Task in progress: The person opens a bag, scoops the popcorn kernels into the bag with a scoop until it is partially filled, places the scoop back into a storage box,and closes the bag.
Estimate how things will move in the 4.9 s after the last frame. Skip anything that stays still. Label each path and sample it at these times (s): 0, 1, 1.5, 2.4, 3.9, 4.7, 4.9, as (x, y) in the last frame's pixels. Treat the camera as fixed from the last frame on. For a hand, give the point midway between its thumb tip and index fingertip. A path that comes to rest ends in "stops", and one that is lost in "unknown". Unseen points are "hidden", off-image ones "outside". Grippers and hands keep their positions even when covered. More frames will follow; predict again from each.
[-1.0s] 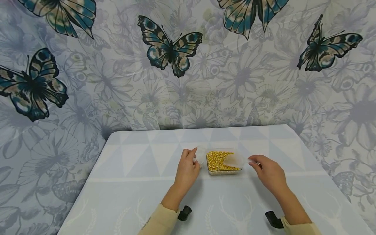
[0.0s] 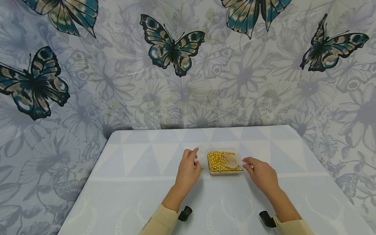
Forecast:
translucent plastic scoop: (234, 162) (231, 163) (230, 161) (229, 160) (221, 155) stops
right hand: (244, 165) (246, 168) (246, 169) (247, 169) (240, 161) stops

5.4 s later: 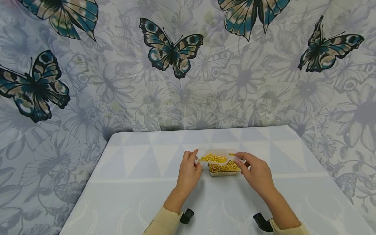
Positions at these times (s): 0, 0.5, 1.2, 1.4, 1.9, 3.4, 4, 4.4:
translucent plastic scoop: (218, 157) (217, 157) (217, 158) (218, 158) (220, 159) (236, 162) (235, 161) (235, 158)
right hand: (236, 160) (234, 159) (234, 160) (235, 162) (239, 163) (254, 164) (249, 163) (249, 161)

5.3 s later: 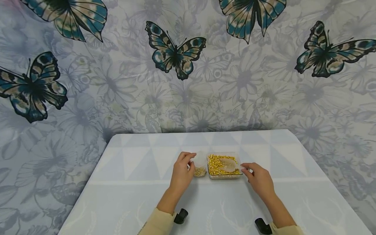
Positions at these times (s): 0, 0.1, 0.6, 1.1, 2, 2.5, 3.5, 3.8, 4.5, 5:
translucent plastic scoop: (231, 166) (231, 166) (231, 166) (230, 166) (229, 167) (229, 166) (230, 160) (229, 157) (223, 157) (220, 158)
right hand: (243, 170) (243, 170) (243, 170) (243, 171) (247, 173) (246, 173) (251, 165) (251, 163) (243, 163) (239, 162)

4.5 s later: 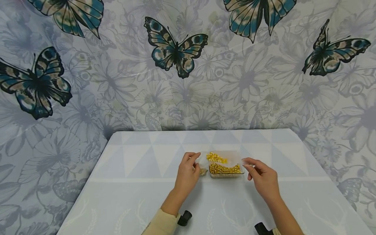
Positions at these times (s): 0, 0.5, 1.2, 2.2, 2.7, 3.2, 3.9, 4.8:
translucent plastic scoop: (224, 158) (222, 159) (220, 159) (220, 160) (220, 160) (221, 162) (232, 160) (236, 165)
right hand: (245, 164) (241, 164) (240, 163) (239, 163) (240, 163) (242, 166) (251, 166) (255, 170)

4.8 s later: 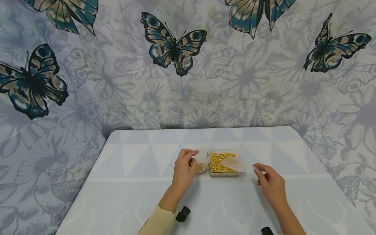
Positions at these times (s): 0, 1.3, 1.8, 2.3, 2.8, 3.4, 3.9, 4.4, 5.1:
translucent plastic scoop: (236, 164) (236, 165) (234, 165) (233, 164) (232, 163) (231, 163) (231, 162) (230, 161) (230, 156)
right hand: (255, 169) (250, 168) (248, 169) (246, 169) (245, 169) (246, 170) (247, 170) (248, 169) (251, 165)

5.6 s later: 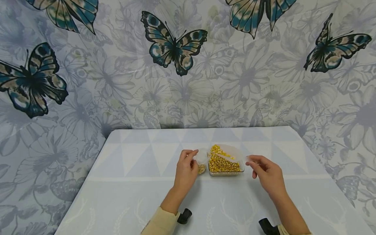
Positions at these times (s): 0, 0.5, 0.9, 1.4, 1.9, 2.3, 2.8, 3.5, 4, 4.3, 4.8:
translucent plastic scoop: (227, 154) (221, 155) (219, 156) (219, 156) (218, 156) (218, 157) (220, 159) (233, 159) (236, 163) (239, 163) (241, 161)
right hand: (249, 162) (240, 162) (239, 162) (239, 160) (238, 158) (237, 161) (239, 165) (254, 165) (255, 167) (257, 165) (256, 162)

